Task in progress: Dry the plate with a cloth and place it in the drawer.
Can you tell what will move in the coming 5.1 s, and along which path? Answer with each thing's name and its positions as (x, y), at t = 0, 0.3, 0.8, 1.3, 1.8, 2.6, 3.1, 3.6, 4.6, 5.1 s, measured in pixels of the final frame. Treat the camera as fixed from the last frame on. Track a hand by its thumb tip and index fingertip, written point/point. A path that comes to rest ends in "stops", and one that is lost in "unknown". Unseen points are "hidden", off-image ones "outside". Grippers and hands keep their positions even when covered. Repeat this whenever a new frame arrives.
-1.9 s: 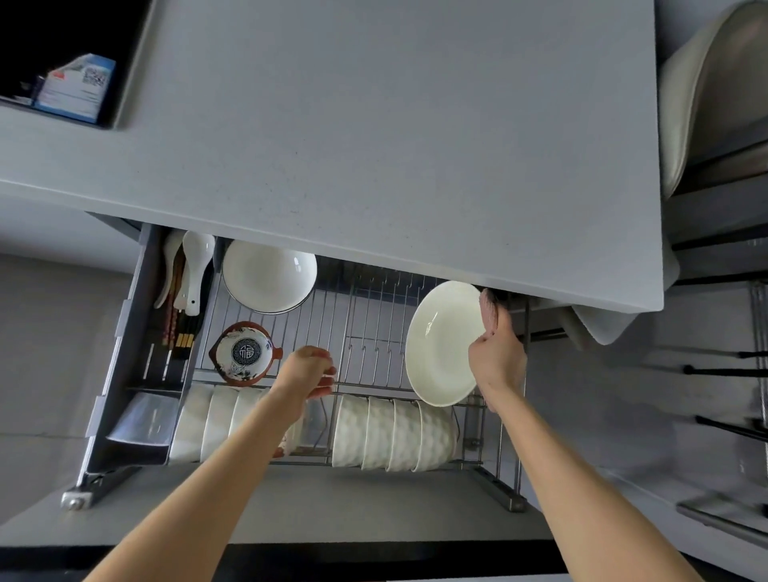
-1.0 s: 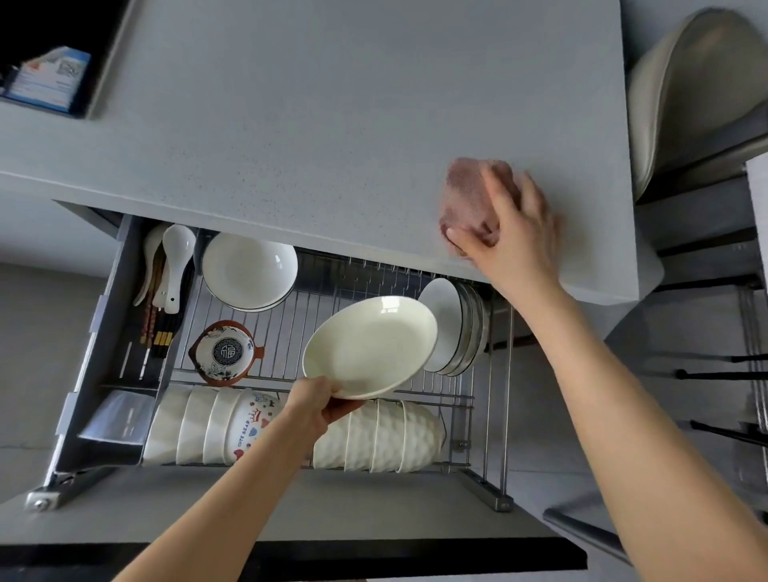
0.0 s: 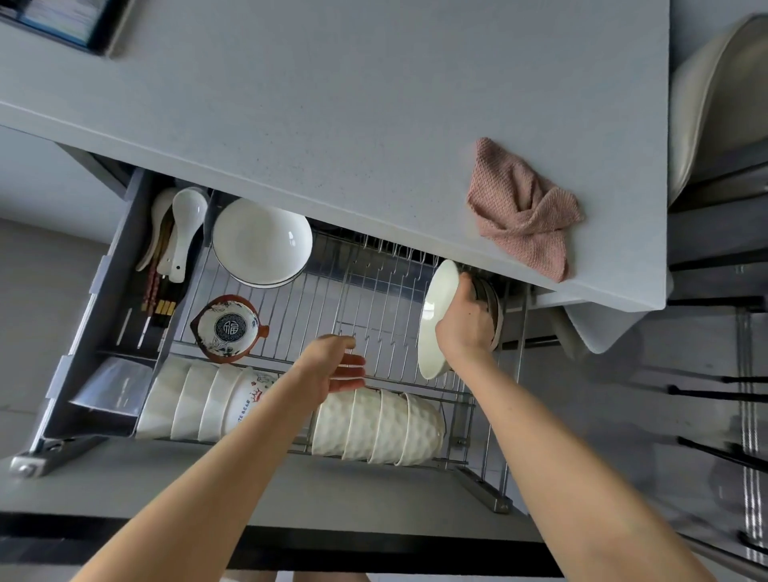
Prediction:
cream deep plate: (437, 318) (432, 317) (436, 317) (449, 331) hidden hidden hidden hidden hidden hidden
dusty pink waffle cloth: (521, 210) (521, 210) (521, 210) (507, 192) outside hidden hidden hidden hidden hidden
left hand: (355, 345)/(360, 349) (342, 345)/(346, 350) (340, 336)/(345, 341) (317, 313)/(326, 318) outside unknown
right hand: (457, 314)/(468, 276) (456, 323)/(468, 288) (451, 323)/(468, 290) (485, 227)/(493, 196) outside unknown

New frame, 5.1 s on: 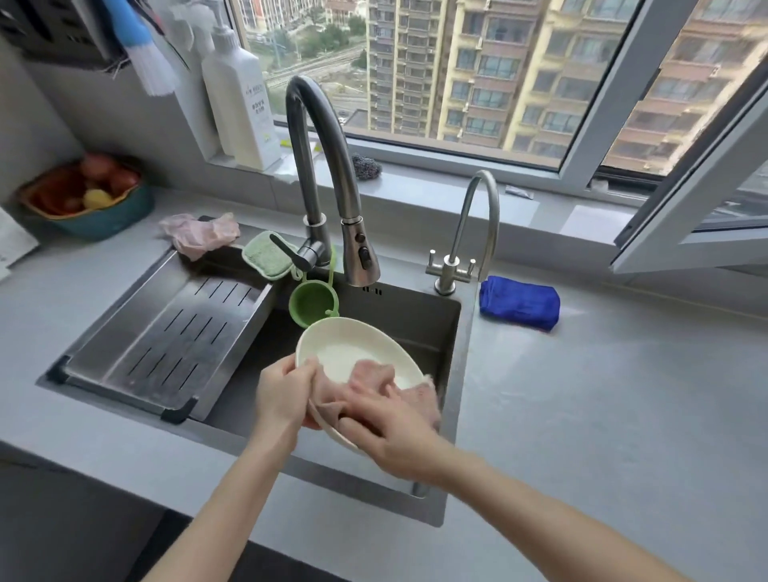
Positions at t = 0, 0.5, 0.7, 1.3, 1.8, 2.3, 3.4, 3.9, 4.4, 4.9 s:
cream deep plate: (358, 372) (353, 385) (371, 373) (465, 369) (516, 367) (514, 369) (519, 450) (500, 398) (513, 457) (524, 400)
dusty pink waffle cloth: (378, 390) (386, 357) (383, 415) (542, 402) (595, 316) (622, 390) (490, 408) (557, 463) (603, 434) (613, 413)
left hand: (312, 366)/(324, 374) (306, 348)/(322, 359) (316, 352)/(334, 359) (437, 409)/(447, 389) (463, 389)/(477, 353) (470, 343)/(464, 327) (471, 373)/(493, 384) (454, 351)/(462, 337) (485, 378)/(492, 381) (478, 336)/(482, 361)
right hand: (338, 411)/(318, 381) (381, 374)/(375, 346) (384, 418)/(374, 428) (555, 372)/(540, 353) (583, 330)/(588, 283) (588, 375)/(572, 357) (477, 439)/(459, 395) (543, 454)/(555, 438) (594, 448)/(580, 411) (594, 412)/(585, 384)

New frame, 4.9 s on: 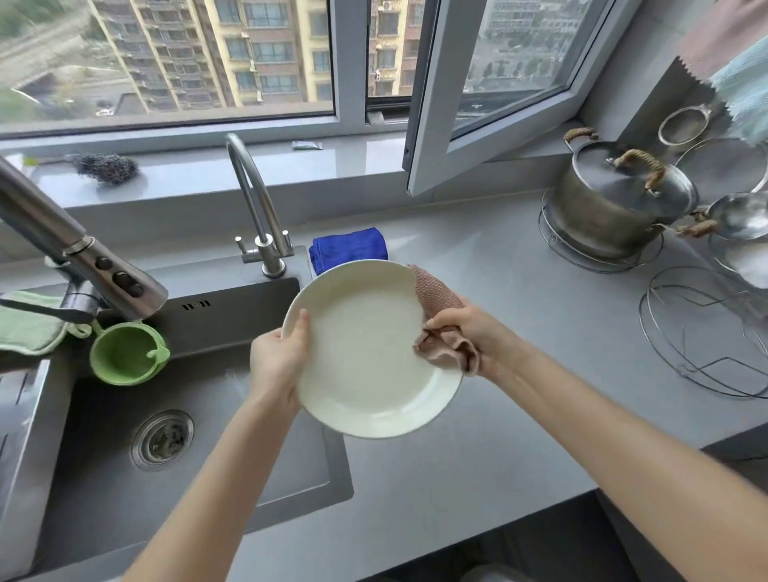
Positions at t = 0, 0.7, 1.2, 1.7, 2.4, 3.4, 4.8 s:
cream deep plate: (372, 348) (396, 397) (367, 298) (401, 300) (330, 275) outside outside
dusty pink waffle cloth: (442, 322) (431, 316) (441, 303) (469, 262) (443, 243) hidden outside
left hand: (304, 311)/(317, 334) (365, 307)/(366, 314) (318, 328)/(318, 329) (392, 364)/(395, 352) (312, 338)/(315, 324) outside outside/(431, 572)
right hand: (428, 329)/(415, 308) (438, 326)/(409, 310) (406, 293)/(412, 285) (443, 261)/(446, 227) (429, 198)/(400, 231) outside outside

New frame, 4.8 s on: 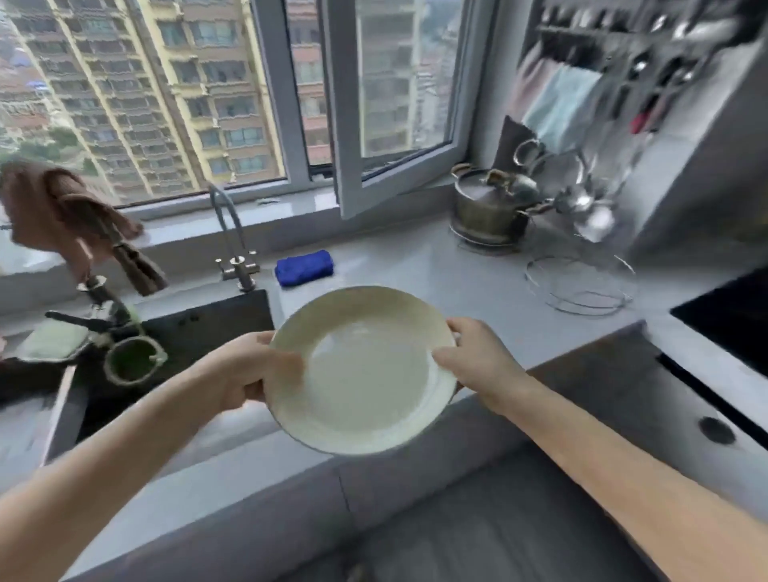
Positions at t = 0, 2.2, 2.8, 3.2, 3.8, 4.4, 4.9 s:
left hand: (306, 364)/(317, 350) outside outside outside outside outside outside

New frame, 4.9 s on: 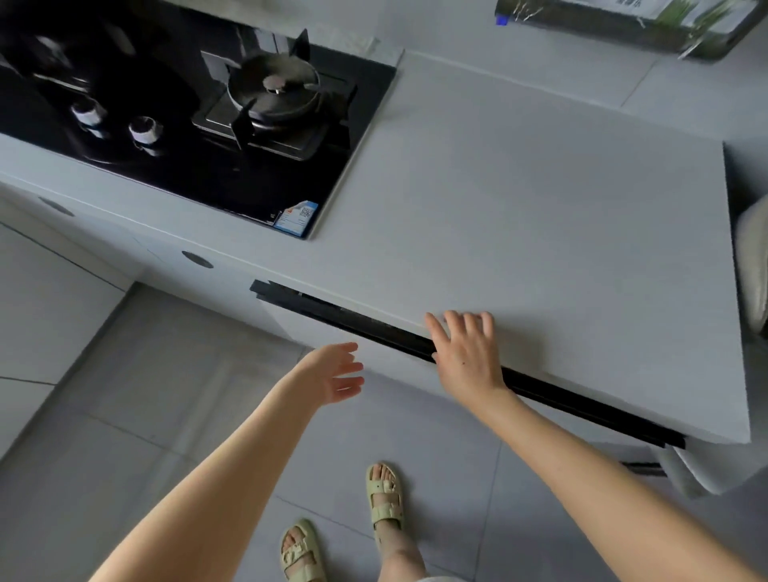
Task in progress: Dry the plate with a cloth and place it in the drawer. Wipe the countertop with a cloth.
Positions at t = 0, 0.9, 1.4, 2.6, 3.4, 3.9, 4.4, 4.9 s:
left hand: (352, 358)/(362, 352) outside outside outside outside outside outside outside
right hand: (450, 363)/(438, 324) outside outside outside outside outside outside outside

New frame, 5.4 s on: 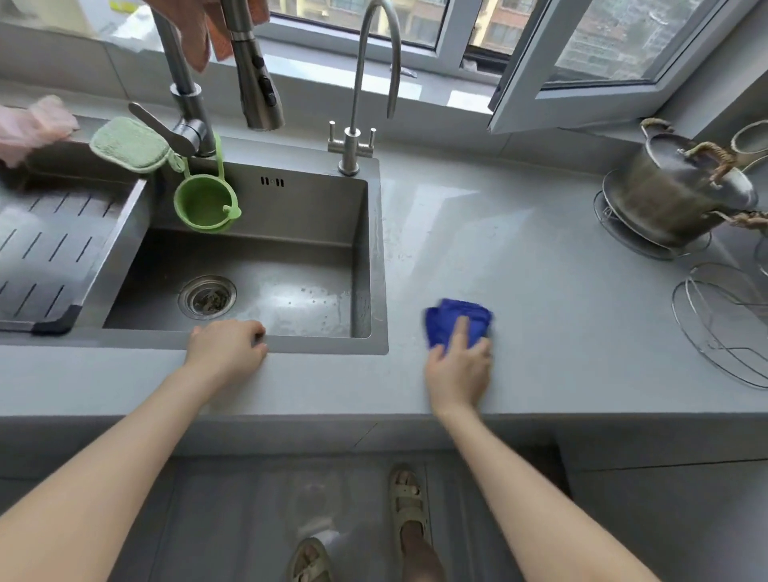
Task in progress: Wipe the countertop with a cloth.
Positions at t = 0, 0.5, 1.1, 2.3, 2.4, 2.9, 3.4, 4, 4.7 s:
blue cloth: (457, 325) (523, 256) (595, 241) (421, 178) (409, 150) (405, 166) (305, 146) (337, 162) (422, 304)
left hand: (262, 336)/(261, 327) (352, 246)/(355, 240) (424, 205)/(427, 202) (302, 216)/(304, 212) (293, 216)/(295, 212) (281, 222)/(285, 217) (229, 220)/(238, 216) (242, 193)/(255, 193) (331, 229)/(340, 230)
right hand: (433, 355)/(458, 327) (521, 266)/(507, 270) (566, 247)/(578, 236) (405, 212)/(387, 200) (387, 164)/(379, 149) (393, 187)/(385, 175) (286, 163)/(273, 145) (363, 214)/(356, 196) (425, 363)/(392, 358)

